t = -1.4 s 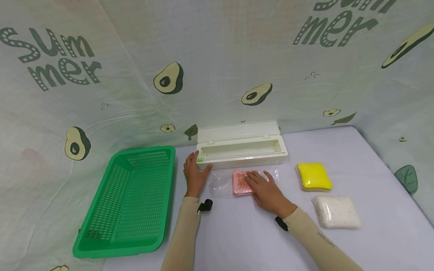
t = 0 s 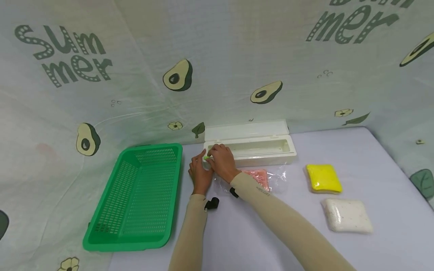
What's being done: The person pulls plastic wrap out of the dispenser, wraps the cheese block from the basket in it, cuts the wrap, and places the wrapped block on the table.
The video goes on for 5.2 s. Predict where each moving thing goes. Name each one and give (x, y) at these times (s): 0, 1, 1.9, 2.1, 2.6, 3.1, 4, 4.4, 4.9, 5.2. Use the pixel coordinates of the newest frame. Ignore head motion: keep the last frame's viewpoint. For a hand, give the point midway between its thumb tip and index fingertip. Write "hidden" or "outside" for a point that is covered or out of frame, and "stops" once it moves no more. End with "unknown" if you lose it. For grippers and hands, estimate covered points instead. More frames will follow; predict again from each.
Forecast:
green slide cutter: (207, 158) (214, 157) (217, 157) (217, 157) (217, 156) (214, 157) (221, 156) (222, 156) (231, 155) (247, 154)
right hand: (208, 158) (216, 157) (218, 156) (219, 156) (219, 156) (215, 157) (222, 157) (224, 157) (233, 156) (250, 156)

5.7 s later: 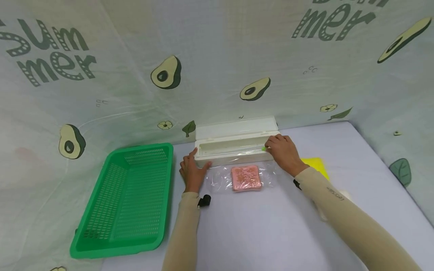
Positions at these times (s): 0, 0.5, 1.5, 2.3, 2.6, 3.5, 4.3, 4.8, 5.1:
clear plastic wrap sheet: (241, 178) (241, 178) (241, 178) (241, 180) (241, 182) (242, 180) (246, 180) (244, 181) (245, 187)
green slide cutter: (264, 149) (279, 147) hidden (281, 147) stops
left hand: (204, 156) (203, 156) (206, 157) (214, 173) (212, 181) (218, 174) (242, 188) (240, 185) (241, 189)
right hand: (269, 149) (287, 147) (268, 154) (272, 163) (276, 175) (265, 174) (246, 192) (247, 191) (261, 185)

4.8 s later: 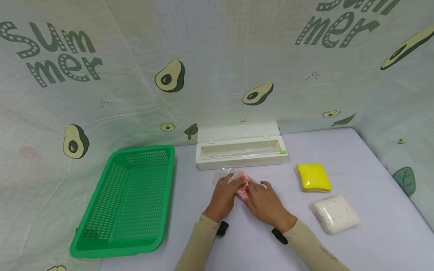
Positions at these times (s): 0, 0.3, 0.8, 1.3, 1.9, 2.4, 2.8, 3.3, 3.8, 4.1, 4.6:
left hand: (241, 189) (242, 193) (250, 205) (250, 203) (246, 203) (245, 203) (243, 202) (248, 204) (245, 206) (246, 206) (235, 188)
right hand: (248, 195) (262, 189) (264, 201) (261, 198) (255, 200) (255, 193) (251, 201) (249, 205) (249, 207) (248, 207) (250, 181)

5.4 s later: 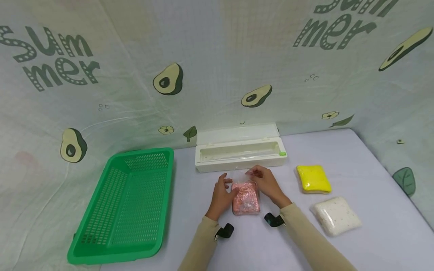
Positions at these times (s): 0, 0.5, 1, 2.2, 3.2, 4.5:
pink cheese block: (245, 199) (245, 201) (246, 203) (247, 204) (257, 206) (270, 186)
clear plastic wrap sheet: (245, 194) (245, 200) (246, 203) (247, 204) (257, 205) (270, 186)
left hand: (233, 183) (238, 190) (244, 208) (246, 211) (245, 207) (262, 189)
right hand: (251, 177) (253, 190) (252, 206) (253, 209) (251, 192) (284, 188)

